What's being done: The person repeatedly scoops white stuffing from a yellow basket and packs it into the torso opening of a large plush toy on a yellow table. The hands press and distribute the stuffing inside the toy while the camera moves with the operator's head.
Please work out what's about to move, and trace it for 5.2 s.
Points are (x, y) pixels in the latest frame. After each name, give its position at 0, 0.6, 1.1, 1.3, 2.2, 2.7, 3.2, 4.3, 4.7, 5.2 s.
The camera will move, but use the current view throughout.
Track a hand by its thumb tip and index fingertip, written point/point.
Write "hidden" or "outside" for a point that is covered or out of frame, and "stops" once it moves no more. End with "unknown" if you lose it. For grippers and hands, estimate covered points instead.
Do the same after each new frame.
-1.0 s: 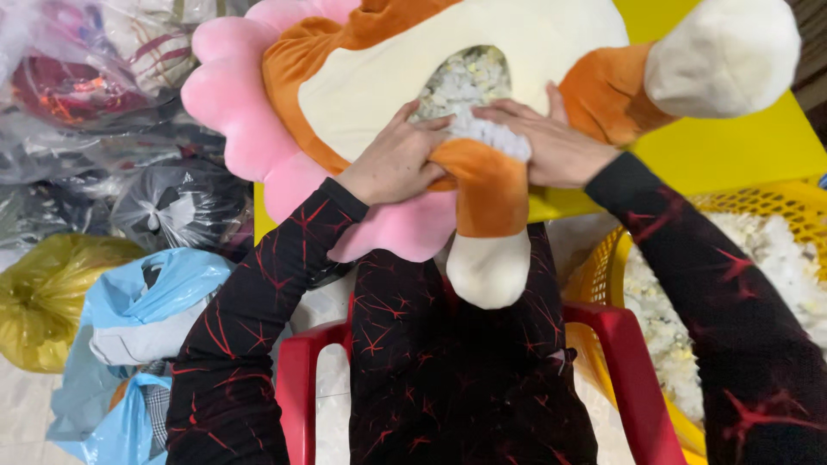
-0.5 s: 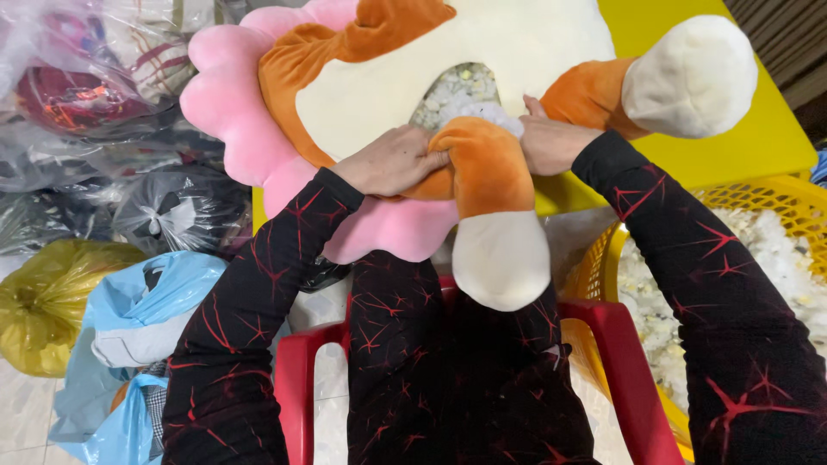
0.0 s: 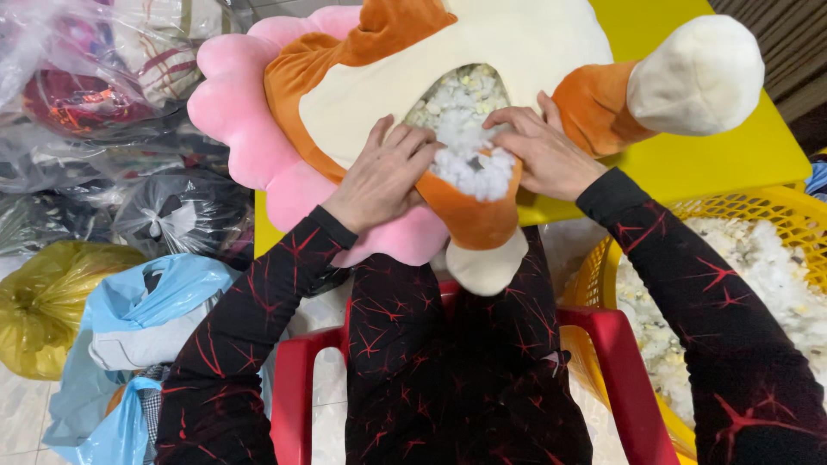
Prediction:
large orange and cream plush toy with pink mane: (459, 93) (455, 98) (440, 82) (440, 80) (435, 80) (453, 77) (468, 92) (447, 88) (440, 76) (436, 97)
left hand: (423, 189)/(438, 155) (418, 186)/(437, 168) (390, 126)/(387, 109) (377, 99)/(371, 95) (376, 89)/(366, 92) (432, 91)/(438, 81) (517, 195)/(503, 178) (403, 153)/(412, 149) (371, 136)/(391, 116) (388, 103)/(317, 26)
right hand: (505, 168)/(496, 148) (496, 174)/(483, 168) (472, 127)/(446, 114) (407, 132)/(402, 124) (393, 122)/(402, 117) (526, 178)/(491, 96) (537, 167)/(547, 94) (511, 144)/(493, 136) (505, 130)/(469, 108) (434, 105)/outside

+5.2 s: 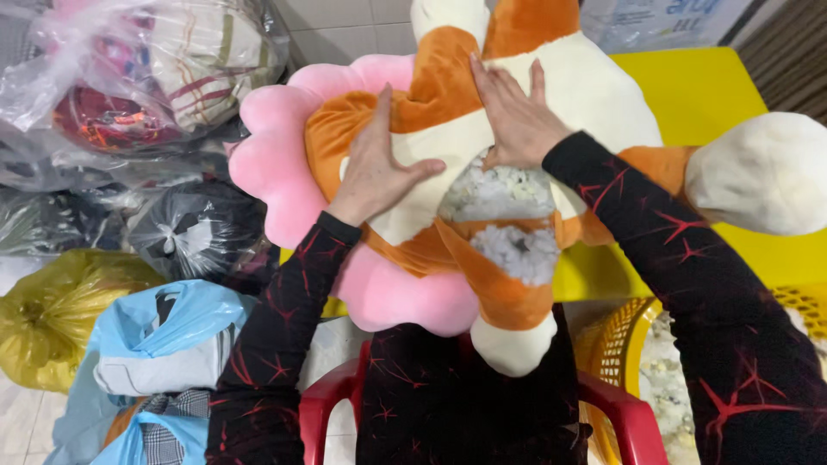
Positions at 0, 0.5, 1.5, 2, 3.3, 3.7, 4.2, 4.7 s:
large orange and cream plush toy with pink mane: (488, 161) (480, 149) (483, 149) (479, 138) (494, 161) (494, 141) (490, 154) (488, 141)
left hand: (442, 166)/(379, 83) (451, 161)/(397, 87) (445, 91)/(437, 55) (455, 104)/(456, 83) (457, 106)/(460, 90) (444, 63)/(420, 41) (391, 129)/(391, 107) (447, 137)/(423, 122)
right hand: (481, 163)/(483, 53) (465, 90)/(487, 36) (477, 87)/(505, 14) (464, 84)/(497, 25) (481, 115)/(483, 77) (486, 45)/(493, 12) (520, 51)/(526, 22) (513, 65)/(527, 31)

